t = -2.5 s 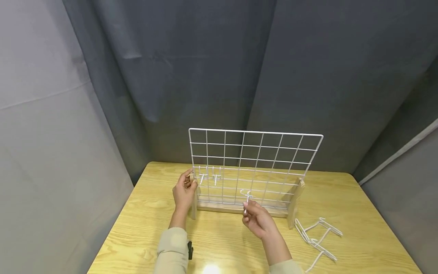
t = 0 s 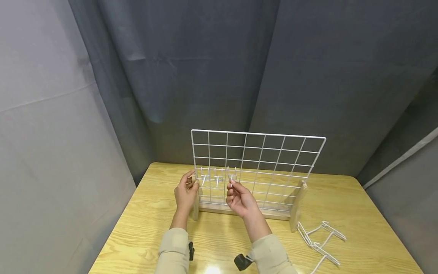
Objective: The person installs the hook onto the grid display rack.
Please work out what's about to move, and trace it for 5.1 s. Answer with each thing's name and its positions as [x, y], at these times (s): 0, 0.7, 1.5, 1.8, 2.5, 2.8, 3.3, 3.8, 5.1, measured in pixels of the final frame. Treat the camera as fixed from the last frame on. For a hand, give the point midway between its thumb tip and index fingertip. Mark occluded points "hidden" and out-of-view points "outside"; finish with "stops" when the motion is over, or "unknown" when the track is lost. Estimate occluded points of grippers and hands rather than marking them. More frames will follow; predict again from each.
right hand: [237, 181] [239, 184] [251, 198] [257, 206] [278, 213] [285, 215] [298, 222] [311, 229] [336, 243]

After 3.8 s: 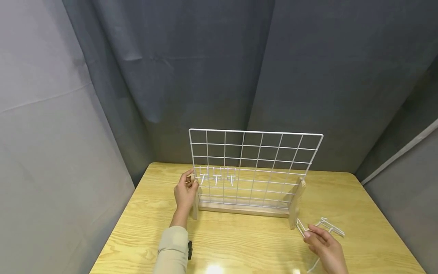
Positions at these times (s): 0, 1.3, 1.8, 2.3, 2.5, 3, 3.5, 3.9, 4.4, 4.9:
long white wire hook: [315, 265] [315, 265] [315, 265] [315, 265] [315, 265] [323, 249] [324, 250] [325, 250] [330, 243] [323, 232]
right hand: [310, 225] [335, 239] unknown

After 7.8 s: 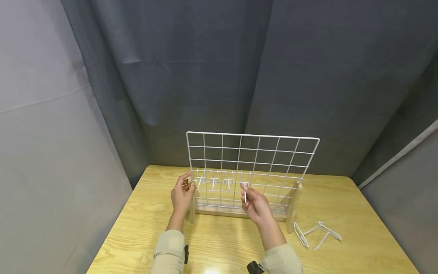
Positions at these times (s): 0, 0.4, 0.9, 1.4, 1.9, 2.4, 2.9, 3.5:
right hand: [248, 186] [249, 186] [257, 194] [278, 208] [302, 219] [319, 225] [330, 235] [332, 240]

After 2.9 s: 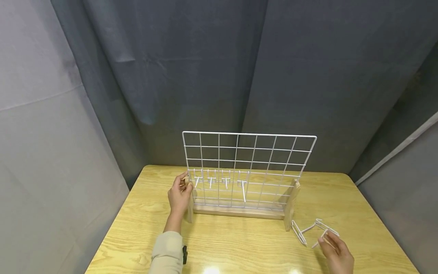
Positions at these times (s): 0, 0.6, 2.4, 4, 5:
long white wire hook: [326, 230] [326, 230] [326, 232] [327, 231] [332, 238]
right hand: [328, 232] [330, 237] [333, 245] [328, 234] [331, 239]

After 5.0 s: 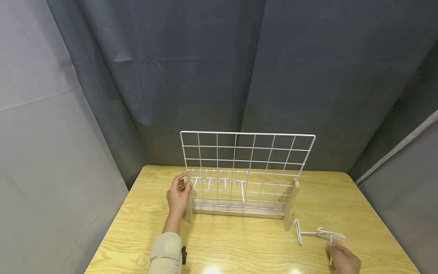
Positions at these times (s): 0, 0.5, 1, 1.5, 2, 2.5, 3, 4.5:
long white wire hook: [331, 237] [325, 236] [319, 234] [312, 233] [288, 216] [278, 198] [269, 186] [259, 186]

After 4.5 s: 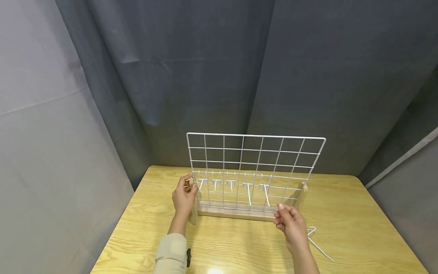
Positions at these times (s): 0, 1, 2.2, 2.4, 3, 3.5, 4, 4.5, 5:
right hand: [283, 204] [317, 226] [321, 241] [320, 242] [319, 244] [317, 248] [315, 249] [313, 247] [304, 236]

